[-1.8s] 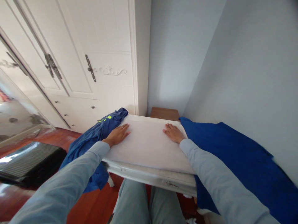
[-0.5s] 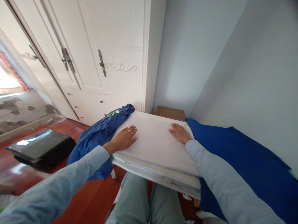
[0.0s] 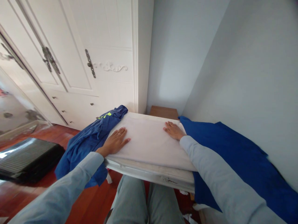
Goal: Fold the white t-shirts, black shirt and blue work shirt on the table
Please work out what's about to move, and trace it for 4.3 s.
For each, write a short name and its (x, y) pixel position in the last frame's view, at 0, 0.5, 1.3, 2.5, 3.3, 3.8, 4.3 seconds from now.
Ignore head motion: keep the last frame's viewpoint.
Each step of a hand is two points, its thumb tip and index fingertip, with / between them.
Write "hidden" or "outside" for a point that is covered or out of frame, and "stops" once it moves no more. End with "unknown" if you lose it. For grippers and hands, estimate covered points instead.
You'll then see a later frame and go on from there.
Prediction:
folded white t-shirt: (147, 141) (147, 141) (147, 141) (144, 137) (145, 141) (147, 141) (165, 138)
left hand: (128, 140)/(127, 131) (127, 139)/(126, 131) (97, 160)/(104, 157) (112, 143)/(111, 143) (107, 146)/(108, 142) (113, 134)/(111, 132) (134, 122)/(134, 122)
right hand: (165, 128)/(166, 123) (182, 128)/(184, 122) (171, 175)/(163, 172) (186, 157)/(181, 154) (171, 126)/(172, 127) (172, 123)/(174, 124) (194, 120)/(188, 118)

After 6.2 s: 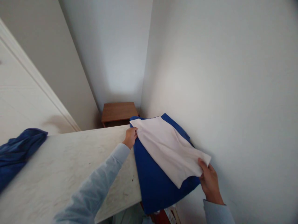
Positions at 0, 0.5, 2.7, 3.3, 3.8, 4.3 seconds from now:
folded white t-shirt: (169, 147) (166, 147) (164, 157) (163, 157) stops
left hand: (138, 128)/(137, 128) (168, 164)/(166, 162) unknown
right hand: (197, 159)/(197, 159) (190, 159)/(187, 157) (161, 120)/(161, 121) unknown

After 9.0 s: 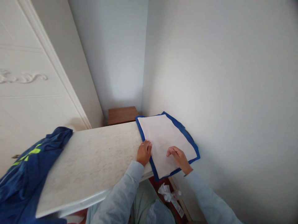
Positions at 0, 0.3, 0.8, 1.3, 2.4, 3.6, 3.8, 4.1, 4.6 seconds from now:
left hand: (151, 145)/(152, 143) (150, 156)/(152, 159) (139, 176)/(141, 186) (132, 180)/(133, 187) (114, 162)/(115, 162) (120, 164)/(121, 166) (121, 164)/(122, 166) (121, 165)/(122, 167) (119, 171)/(121, 170)
right hand: (170, 148)/(168, 153) (177, 164)/(174, 168) (145, 180)/(145, 184) (144, 183)/(141, 189) (128, 159)/(130, 164) (120, 162)/(122, 166) (121, 162)/(123, 167) (121, 163)/(122, 166) (120, 168)/(122, 170)

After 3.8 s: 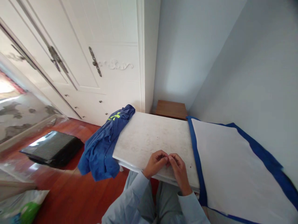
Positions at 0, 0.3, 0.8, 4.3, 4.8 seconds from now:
blue work shirt with reflective stripe: (105, 143) (105, 143) (105, 143) (193, 175) (137, 159)
left hand: (169, 158)/(168, 160) (168, 159)/(168, 160) (166, 162)/(167, 163) (188, 180)/(193, 176) (107, 138)/(113, 136)

